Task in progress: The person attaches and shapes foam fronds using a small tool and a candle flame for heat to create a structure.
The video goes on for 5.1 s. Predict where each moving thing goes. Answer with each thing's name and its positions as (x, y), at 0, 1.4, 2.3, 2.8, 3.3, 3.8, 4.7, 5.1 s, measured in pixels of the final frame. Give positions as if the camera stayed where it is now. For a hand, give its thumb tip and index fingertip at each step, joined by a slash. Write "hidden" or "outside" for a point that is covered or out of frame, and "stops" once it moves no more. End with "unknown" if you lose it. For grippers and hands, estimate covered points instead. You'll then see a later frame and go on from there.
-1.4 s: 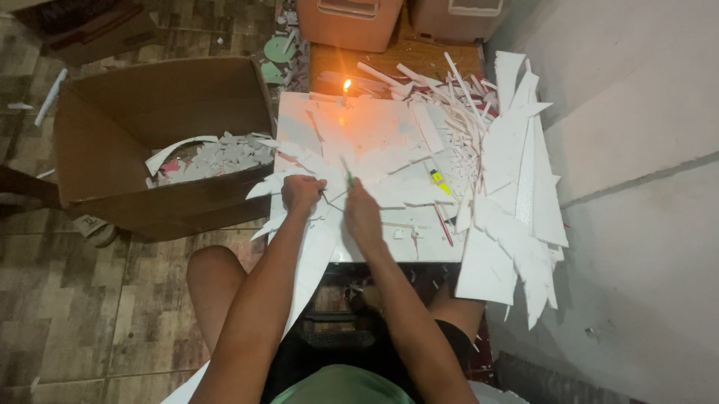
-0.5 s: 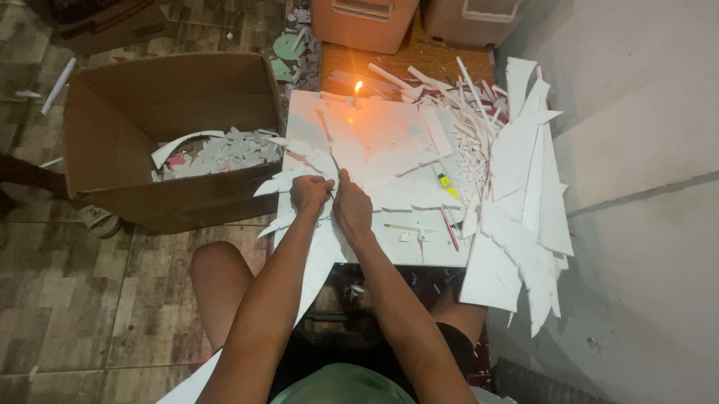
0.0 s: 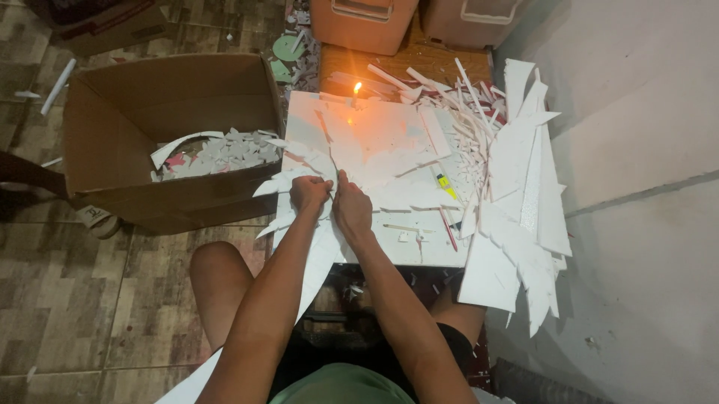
green-handled knife: (338, 172) (341, 166) (348, 184) (375, 167) (351, 147) (345, 175) (371, 185) (364, 182)
curved notched white foam frond: (311, 158) (311, 134) (322, 131) (323, 125) (319, 121) (307, 102) (308, 148) (305, 148)
left hand: (327, 186)/(322, 184) (332, 161)/(324, 161) (333, 151)/(327, 151) (338, 150)/(332, 151) (341, 155)/(333, 153) (334, 131)/(327, 130) (320, 175)/(312, 169) (317, 176)/(307, 169)
right hand: (341, 188)/(341, 175) (346, 183)/(346, 168) (350, 203)/(352, 188) (377, 187)/(380, 171) (357, 163)/(358, 149) (347, 188)/(350, 186) (362, 197)/(369, 191) (361, 190)/(366, 189)

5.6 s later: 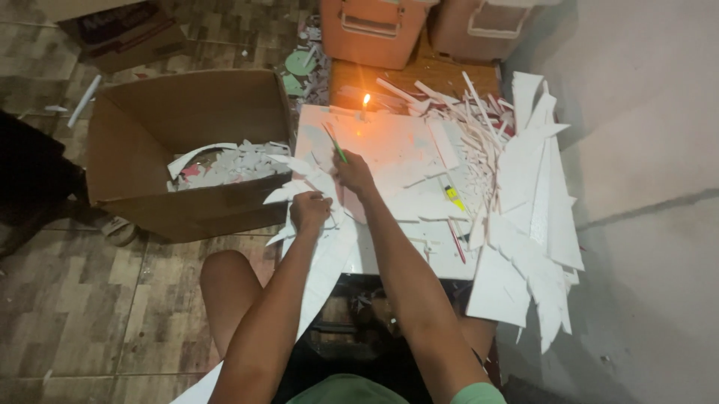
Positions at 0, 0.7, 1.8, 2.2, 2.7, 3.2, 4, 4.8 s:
green-handled knife: (338, 148) (377, 180) (374, 201) stops
left hand: (325, 204)/(318, 196) (331, 200)/(322, 192) (337, 204)/(325, 191) (336, 205)/(325, 192) (333, 213)/(325, 191) (334, 213)/(325, 192) (340, 221)/(327, 196) (337, 211)/(323, 186)
right hand: (336, 160)/(332, 159) (372, 190)/(370, 176) (371, 213)/(369, 198) stops

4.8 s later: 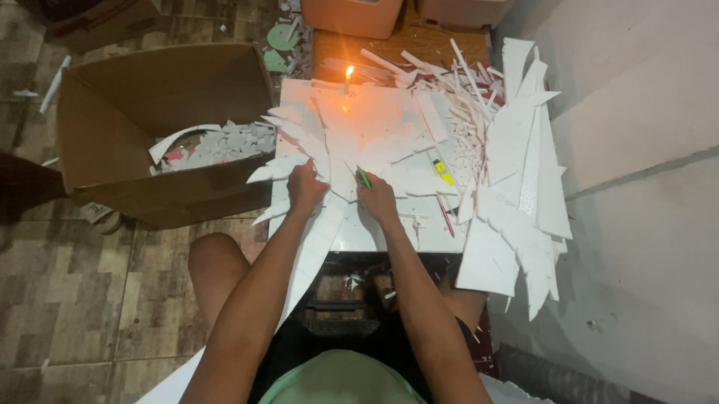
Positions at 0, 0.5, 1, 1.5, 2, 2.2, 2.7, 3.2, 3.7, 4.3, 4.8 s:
left hand: (324, 188)/(310, 163) (322, 186)/(311, 161) (321, 187)/(313, 162) (322, 189)/(313, 163) (320, 191)/(313, 165) (321, 191)/(312, 163) (322, 191)/(311, 163) (324, 188)/(327, 166) stops

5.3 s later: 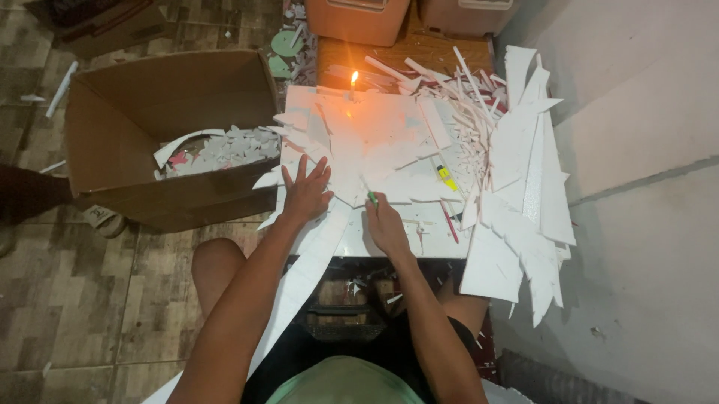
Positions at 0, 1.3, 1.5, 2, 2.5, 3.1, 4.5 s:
green-handled knife: (371, 195) (351, 203) (350, 203) (348, 204) (348, 204) (352, 207) (360, 192)
right hand: (370, 202)/(370, 197) (354, 215)/(351, 204) (355, 217)/(352, 205) (358, 222)/(351, 206) (359, 225)/(352, 207) (361, 225)/(357, 212) (355, 201)/(366, 185)

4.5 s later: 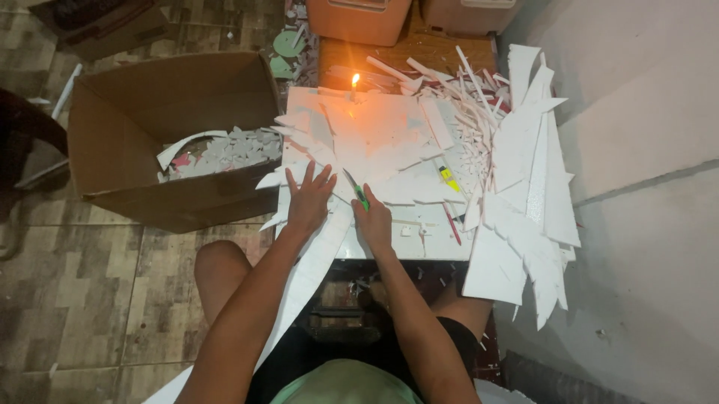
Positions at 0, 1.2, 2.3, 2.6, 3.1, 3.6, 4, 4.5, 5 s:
green-handled knife: (359, 193) (365, 192) (360, 164) (348, 158) (344, 155) (343, 153) (347, 154) (361, 153) (355, 155)
curved notched white foam frond: (318, 151) (311, 153) (296, 138) (297, 137) (298, 136) (298, 133) (308, 133) stops
left hand: (320, 201)/(334, 179) (320, 191)/(330, 177) (331, 161)/(321, 156) (330, 158)/(324, 154) (328, 160)/(322, 154) (328, 161)/(321, 152) (331, 162)/(324, 151) stops
right hand: (355, 202)/(365, 186) (359, 199)/(366, 190) (358, 168)/(362, 162) (352, 170)/(354, 159) (351, 165)/(348, 159) (353, 164)/(351, 163) (361, 164)/(356, 166) (369, 164)/(370, 156) (364, 167)/(363, 157)

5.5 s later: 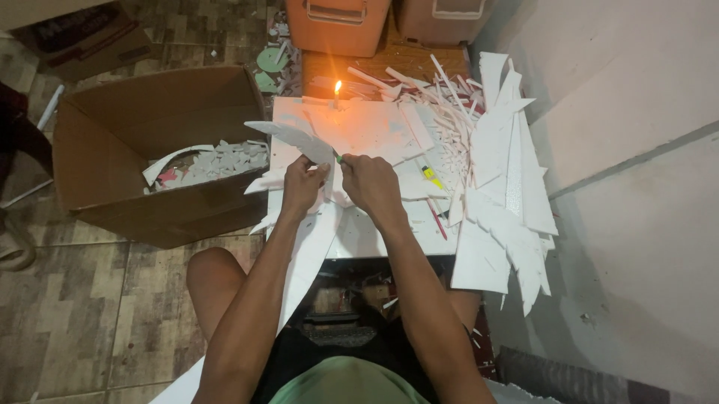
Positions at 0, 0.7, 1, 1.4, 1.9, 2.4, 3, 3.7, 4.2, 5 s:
green-handled knife: (338, 158) (352, 145) (382, 145) (377, 169) (347, 183) (347, 178) (349, 181) (355, 177) (367, 178) (376, 186)
curved notched white foam frond: (301, 140) (314, 148) (312, 147) (288, 140) (253, 149) (139, 164) outside (277, 134) (281, 137) (300, 152)
left hand: (326, 168)/(320, 157) (342, 181)/(336, 172) (342, 178)/(335, 171) (319, 157)/(315, 158) (297, 162)/(291, 165) (171, 143)/(164, 154) outside (318, 150)/(311, 150) (319, 153)/(312, 153) (316, 173)/(304, 170)
right hand: (350, 166)/(346, 163) (344, 159)/(357, 147) (372, 151)/(384, 141) (380, 173)/(380, 170) (345, 184)/(346, 196) (342, 187)/(345, 194) (341, 190)/(348, 177) (358, 189)/(361, 172) (371, 189)/(371, 180) (374, 190)/(375, 188)

